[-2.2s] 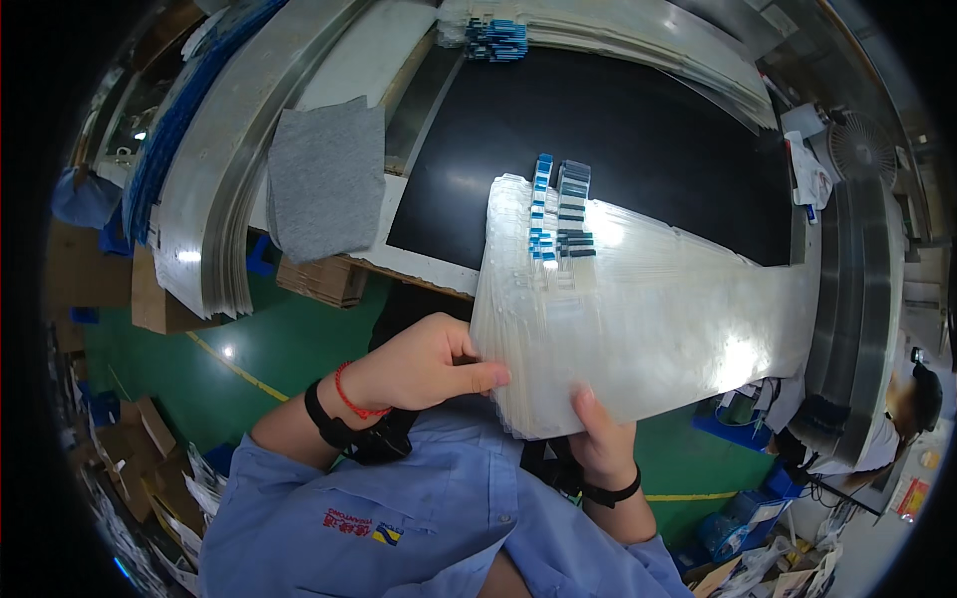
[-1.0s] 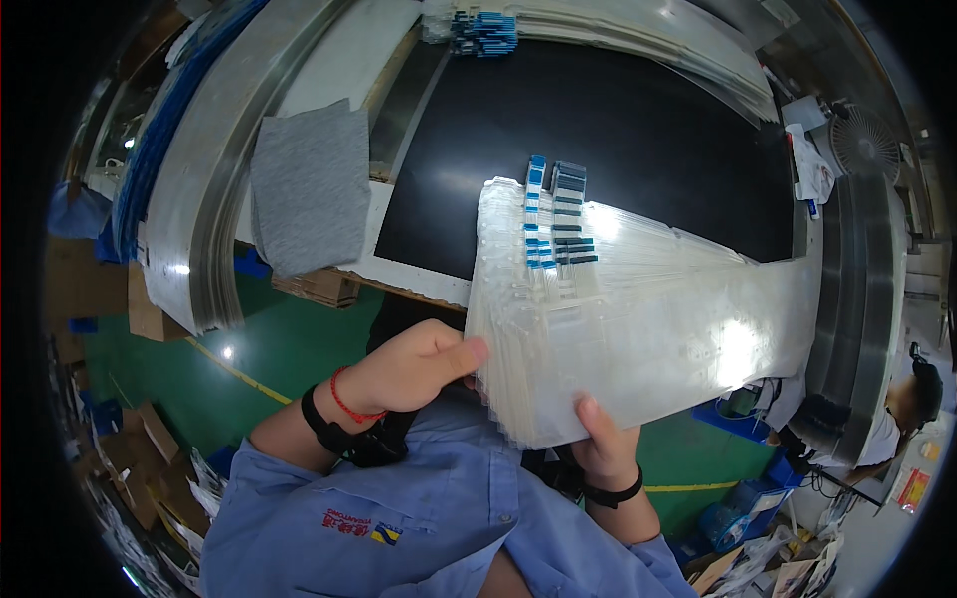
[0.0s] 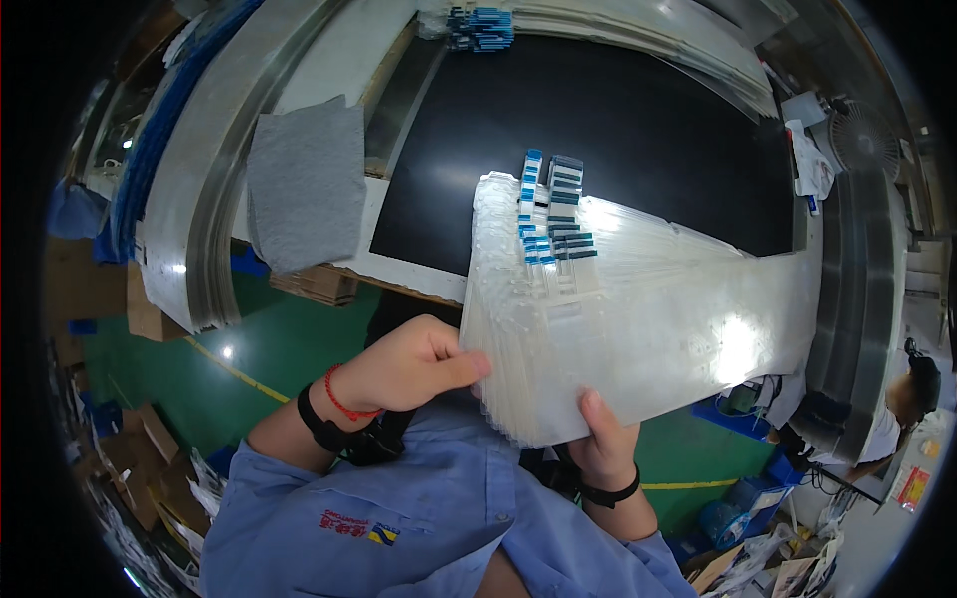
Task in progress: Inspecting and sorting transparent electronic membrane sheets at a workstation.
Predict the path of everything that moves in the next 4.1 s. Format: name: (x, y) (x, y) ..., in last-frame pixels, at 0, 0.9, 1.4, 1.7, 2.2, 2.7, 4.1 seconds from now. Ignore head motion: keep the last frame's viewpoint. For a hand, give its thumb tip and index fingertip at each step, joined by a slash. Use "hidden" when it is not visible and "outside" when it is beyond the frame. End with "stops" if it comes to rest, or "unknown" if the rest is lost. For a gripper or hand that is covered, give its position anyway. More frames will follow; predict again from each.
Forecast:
left hand: (488, 365)/(487, 386) (494, 373)/(497, 383) (485, 358)/(499, 377) (482, 362)/(489, 380) (470, 333)/(489, 371) (482, 360)/(482, 383) (480, 351)/(479, 383)
right hand: (585, 401)/(590, 349) (598, 412)/(600, 356) (615, 448)/(615, 394) (602, 409)/(604, 355) (599, 401)/(596, 346) (605, 410)/(603, 356) (601, 424)/(592, 365)

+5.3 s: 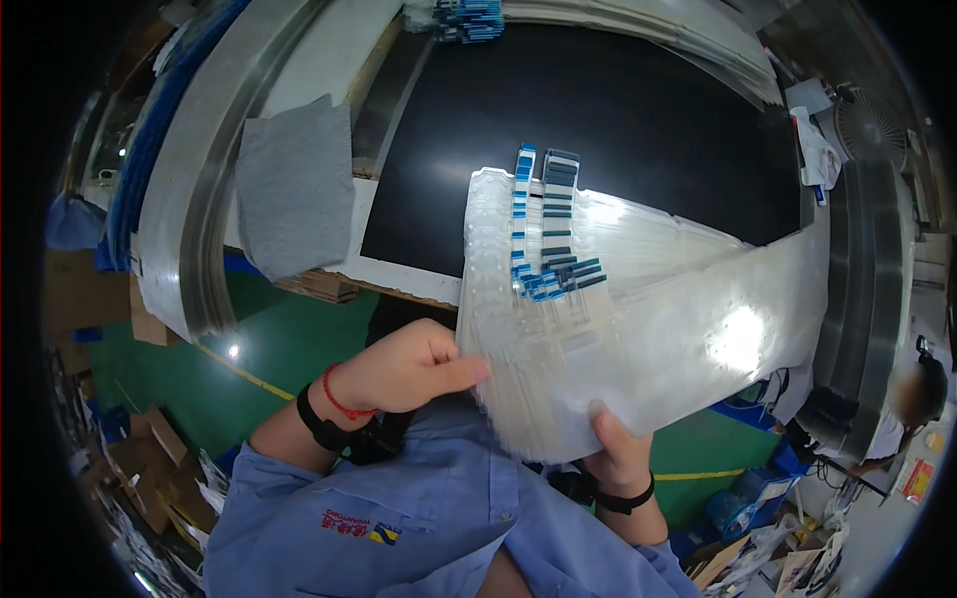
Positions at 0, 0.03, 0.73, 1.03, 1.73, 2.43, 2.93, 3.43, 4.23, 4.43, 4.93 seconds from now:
left hand: (485, 381)/(490, 387) (484, 380)/(491, 385) (485, 356)/(481, 382) (480, 375)/(475, 392) (486, 375)/(484, 387) (486, 383)/(491, 391) (490, 383)/(477, 394) (484, 390)/(488, 395) (490, 399)/(485, 394) (486, 382)/(480, 390) (468, 341)/(490, 371)

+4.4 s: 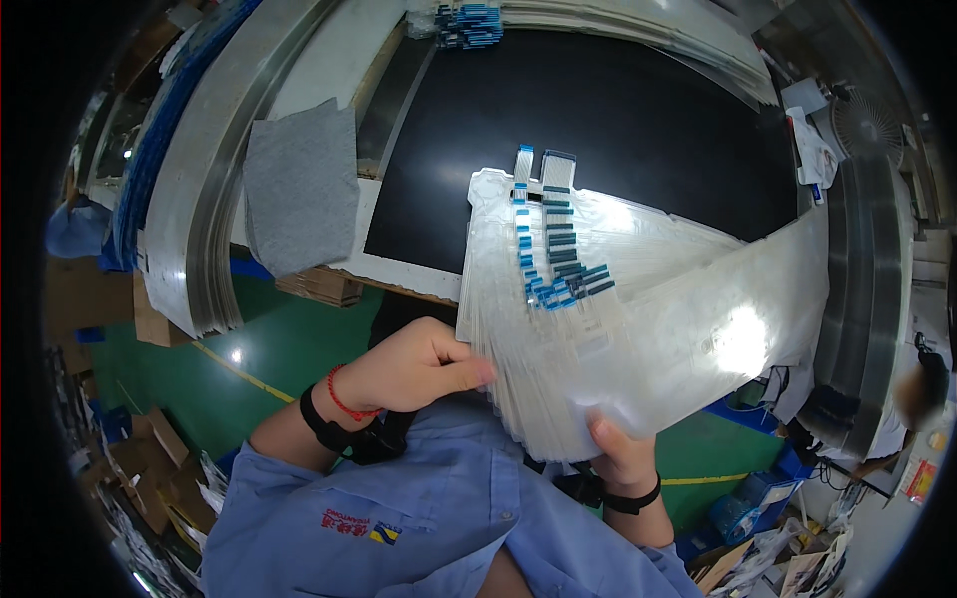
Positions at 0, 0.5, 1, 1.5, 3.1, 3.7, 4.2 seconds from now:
left hand: (487, 378)/(481, 387) (470, 338)/(491, 368) (484, 349)/(493, 375) (488, 365)/(490, 384) (486, 356)/(488, 382) (481, 352)/(490, 375) (476, 346)/(485, 372)
right hand: (598, 426)/(596, 365) (608, 437)/(604, 380) (600, 420)/(591, 361) (599, 432)/(588, 372) (616, 451)/(608, 387) (604, 426)/(595, 363) (601, 426)/(588, 364)

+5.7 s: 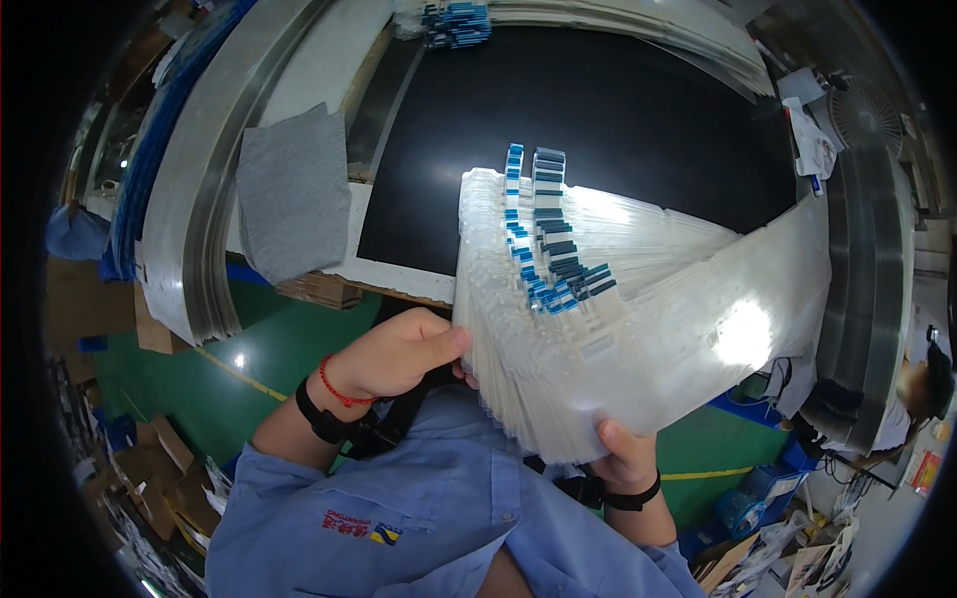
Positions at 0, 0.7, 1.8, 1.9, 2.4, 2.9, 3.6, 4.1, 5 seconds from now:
left hand: (469, 338)/(482, 370) (474, 335)/(485, 360) (465, 320)/(492, 349) (467, 327)/(490, 359) (478, 347)/(477, 374) (480, 349)/(477, 378) (472, 344)/(488, 374) (473, 339)/(472, 375) (481, 358)/(481, 389)
right hand: (608, 427)/(599, 364) (591, 420)/(582, 357) (599, 428)/(588, 365) (600, 432)/(590, 365) (594, 416)/(585, 350) (597, 417)/(589, 355) (604, 420)/(589, 357) (603, 420)/(594, 360) (606, 435)/(594, 370)

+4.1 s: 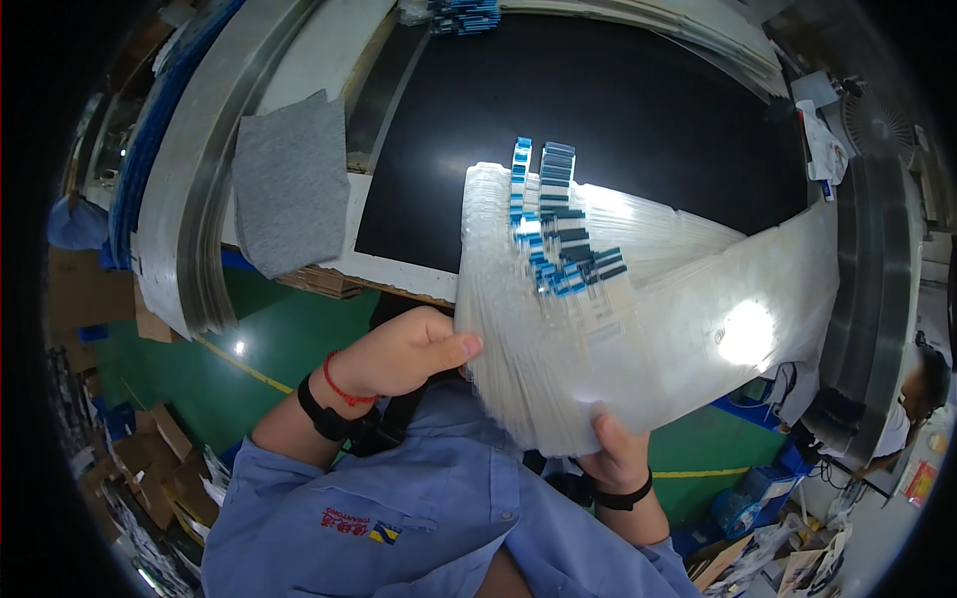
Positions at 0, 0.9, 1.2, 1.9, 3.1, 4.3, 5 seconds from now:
left hand: (475, 339)/(474, 375) (483, 359)/(482, 390) (481, 350)/(484, 381) (475, 328)/(488, 364) (483, 363)/(488, 379) (482, 367)/(482, 394) (491, 371)/(491, 389)
right hand: (607, 425)/(599, 363) (609, 440)/(599, 373) (607, 435)/(599, 366) (608, 435)/(599, 369) (611, 443)/(605, 376) stops

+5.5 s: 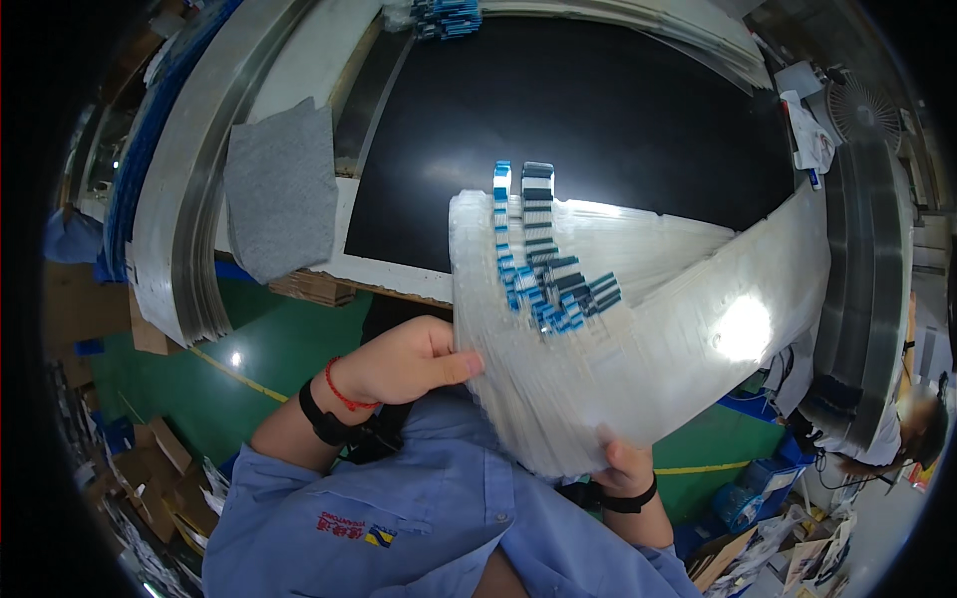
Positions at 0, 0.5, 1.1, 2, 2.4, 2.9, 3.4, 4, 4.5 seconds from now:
left hand: (476, 354)/(489, 375) (485, 390)/(503, 385) (491, 376)/(488, 390) (482, 384)/(487, 387) (482, 366)/(483, 389) (479, 359)/(463, 389) (479, 351)/(495, 375) (483, 373)/(493, 393) (478, 384)/(458, 397)
right hand: (614, 448)/(600, 384) (617, 446)/(606, 381) (619, 447)/(609, 380) (627, 456)/(625, 387) (653, 476)/(651, 407) (626, 439)/(618, 378) (654, 465)/(648, 400) (650, 463)/(645, 397) (619, 425)/(617, 369)

